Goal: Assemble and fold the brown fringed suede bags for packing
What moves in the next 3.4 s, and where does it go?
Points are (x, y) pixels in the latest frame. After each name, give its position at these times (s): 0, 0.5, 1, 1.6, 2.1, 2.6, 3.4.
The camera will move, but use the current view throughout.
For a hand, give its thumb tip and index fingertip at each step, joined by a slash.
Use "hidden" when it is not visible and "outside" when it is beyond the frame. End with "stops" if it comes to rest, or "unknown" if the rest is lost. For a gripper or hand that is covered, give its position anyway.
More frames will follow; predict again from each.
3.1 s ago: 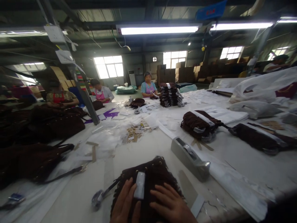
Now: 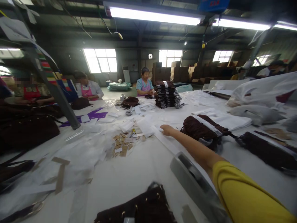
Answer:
brown fringed suede bag: (137, 209) (137, 209) outside (136, 220) (138, 212) (137, 217) outside
white cardboard sheet: (148, 127) (148, 123) (169, 120) hidden hidden outside hidden
right hand: (159, 132)/(159, 129) (160, 126)/(160, 125) (177, 119)/(176, 122) unknown

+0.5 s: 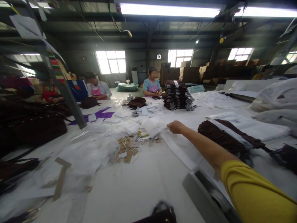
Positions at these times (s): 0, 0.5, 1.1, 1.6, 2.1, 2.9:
brown fringed suede bag: (157, 216) outside outside outside outside outside
white cardboard sheet: (155, 126) (183, 126) hidden hidden hidden hidden
right hand: (169, 130)/(169, 128) (195, 125)/(192, 128) unknown

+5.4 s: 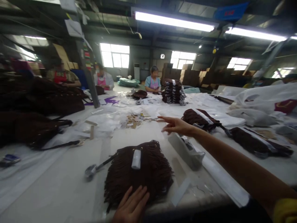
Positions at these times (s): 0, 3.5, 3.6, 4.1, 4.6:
long translucent paper strip: hidden (206, 131) (202, 126) (164, 158) (153, 165)
left hand: (139, 203)/(148, 194) (145, 203)/(152, 194) (146, 200)/(151, 192) (144, 188)/(145, 175) (139, 193)/(149, 182)
right hand: (165, 130)/(158, 117) (207, 134)/(207, 131) (204, 128)/(205, 120) (153, 176)/(152, 150) (148, 177)/(145, 157)

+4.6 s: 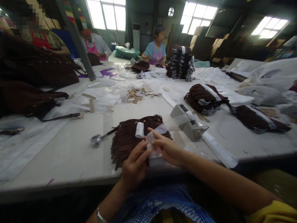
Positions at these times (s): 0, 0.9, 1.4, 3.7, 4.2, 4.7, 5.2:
brown fringed suede bag: (137, 141) (139, 144) (139, 144) (140, 143) (139, 139) (136, 126) (139, 131)
long translucent paper strip: (157, 136) (147, 147) (145, 141) (141, 136) (140, 134) (138, 121) (144, 130)
left hand: (143, 158)/(153, 150) (144, 165)/(147, 165) (143, 163)/(149, 155) (146, 167)/(152, 157) (142, 161)/(149, 150) (137, 140)/(141, 126) (144, 144)/(148, 133)
right hand: (152, 146)/(148, 129) (138, 120)/(134, 106) (135, 109)/(135, 101) unknown

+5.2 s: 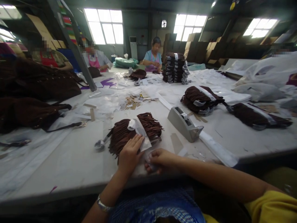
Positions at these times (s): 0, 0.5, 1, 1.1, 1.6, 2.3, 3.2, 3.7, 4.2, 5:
long translucent paper strip: (141, 133) (144, 135) (142, 135) (141, 133) (129, 126) (137, 133) (137, 137) (136, 137) (137, 140) (137, 145)
left hand: (141, 147)/(144, 136) (145, 147)/(145, 138) (144, 150)/(145, 140) (143, 149)/(145, 140) (124, 137)/(127, 132) (138, 146)/(142, 142) (132, 160)/(139, 154) unknown
right hand: (146, 160)/(147, 161) (170, 182)/(163, 176) (152, 143)/(146, 142) (148, 134)/(142, 133) (140, 130)/(138, 127) (141, 137)/(141, 137) (137, 123)/(142, 124) (134, 122)/(136, 126) (135, 120)/(134, 121) (152, 178)/(141, 172)

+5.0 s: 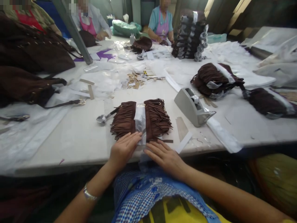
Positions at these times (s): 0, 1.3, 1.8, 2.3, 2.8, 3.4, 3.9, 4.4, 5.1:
long translucent paper strip: (141, 127) (147, 133) (150, 146) (147, 124) (142, 122) (143, 118) stops
left hand: (137, 143)/(143, 137) (143, 141)/(146, 135) (141, 142)/(146, 137) (138, 142)/(142, 135) (141, 134)/(143, 128) (145, 127)/(144, 129) (145, 129)/(147, 114) stops
right hand: (155, 158)/(144, 152) (155, 171)/(149, 170) (157, 178)/(149, 175) (147, 119)/(141, 120) (141, 110)/(142, 111) (142, 108)/(144, 108) (144, 101)/(143, 96) (208, 104)/(205, 107) (223, 105)/(219, 108)

